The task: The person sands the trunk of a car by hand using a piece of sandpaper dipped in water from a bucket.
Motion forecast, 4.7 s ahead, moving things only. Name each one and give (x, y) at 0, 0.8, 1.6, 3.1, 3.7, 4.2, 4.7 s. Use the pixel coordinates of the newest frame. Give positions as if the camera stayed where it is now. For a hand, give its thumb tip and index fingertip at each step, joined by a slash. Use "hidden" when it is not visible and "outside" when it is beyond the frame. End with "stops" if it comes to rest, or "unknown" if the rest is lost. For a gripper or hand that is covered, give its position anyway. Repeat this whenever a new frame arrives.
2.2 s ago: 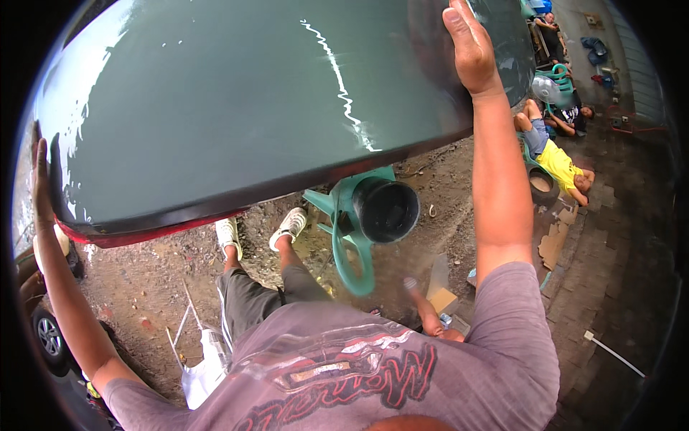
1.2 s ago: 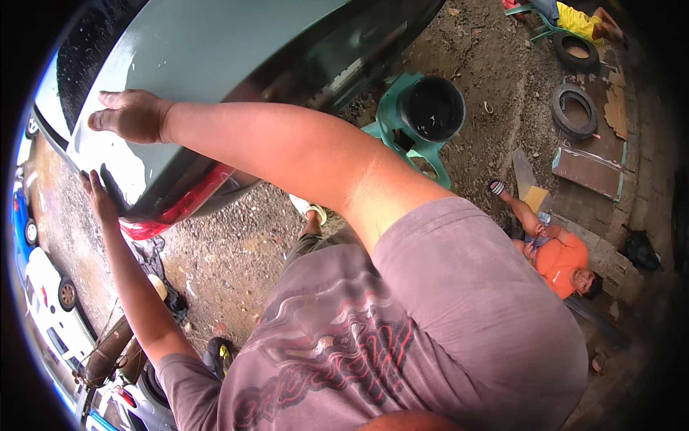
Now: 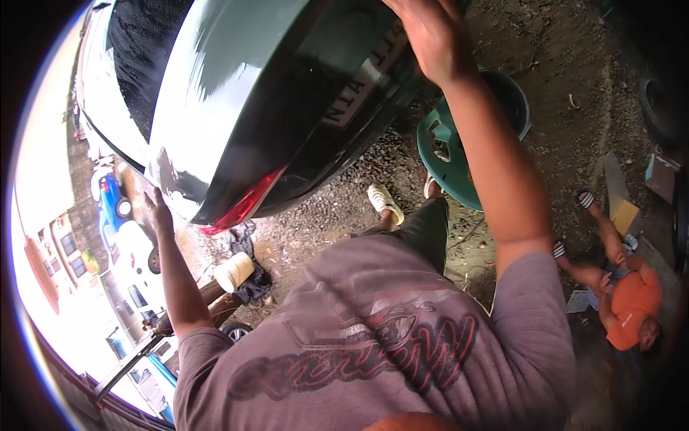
left hand: (155, 188)/(144, 192) outside (150, 97)/(149, 110) (173, 61)/(154, 73) (182, 145)/(161, 154) outside (188, 129)/(176, 113)
right hand: outside (450, 125)/(444, 94) (466, 120)/(453, 97) (492, 120)/(490, 114) (499, 120)/(497, 114) (497, 121)/(493, 114) (511, 131)/(506, 124)

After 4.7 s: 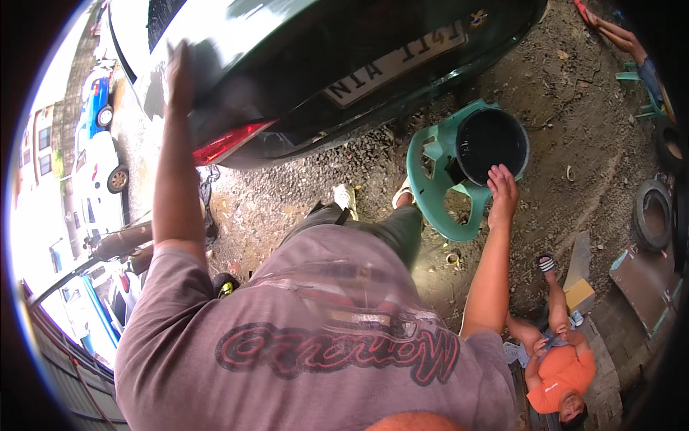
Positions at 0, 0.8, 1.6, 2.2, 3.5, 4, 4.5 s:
left hand: (191, 56)/(187, 36) outside outside unknown
right hand: (501, 172)/(498, 164) (479, 154)/(491, 152) (472, 158)/(472, 160) (473, 160)/(476, 160) outside outside outside

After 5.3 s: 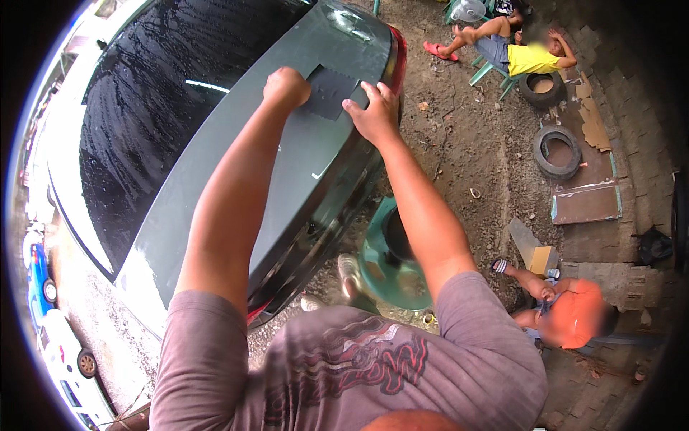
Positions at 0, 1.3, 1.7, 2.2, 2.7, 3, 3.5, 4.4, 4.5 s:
dark sandpaper sheet: (331, 93) (310, 116) (323, 117) (306, 130) (309, 117) (310, 108) hidden hidden hidden
left hand: (300, 89)/(291, 91) (298, 114)/(296, 105) (259, 129)/(256, 130) (227, 140)/(208, 121) (227, 138)/(209, 119) unknown
right hand: (344, 102)/(365, 82) (328, 107)/(312, 89) (337, 94)/(322, 88) (288, 143)/(299, 110) (291, 112)/(329, 74) (278, 135)/(312, 88) (285, 128)/(317, 81) (312, 73)/(339, 43) (326, 36)/(359, 22)

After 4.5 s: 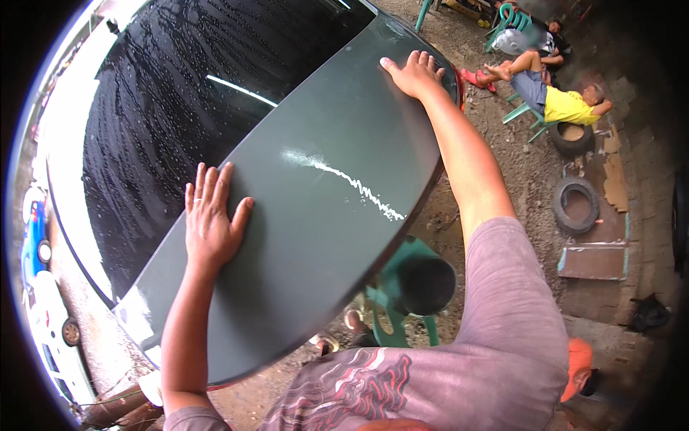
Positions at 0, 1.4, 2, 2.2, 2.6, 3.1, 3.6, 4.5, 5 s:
dark sandpaper sheet: hidden hidden hidden hidden (249, 291) (227, 282) hidden hidden (179, 281)
left hand: (246, 199)/(225, 164) (246, 200)/(223, 167) (246, 194)/(225, 160) (247, 191)/(225, 158) (233, 249)/(216, 213) (180, 352)/(156, 340) (183, 354)/(158, 342) unknown
right hand: (380, 65)/(417, 53) (334, 75)/(366, 47) unknown

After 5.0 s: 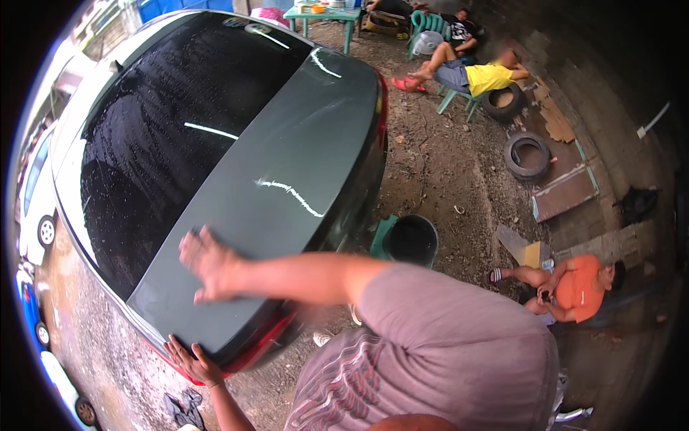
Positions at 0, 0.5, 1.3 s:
right hand: (199, 293)/(185, 248) (251, 214)/(262, 173) unknown

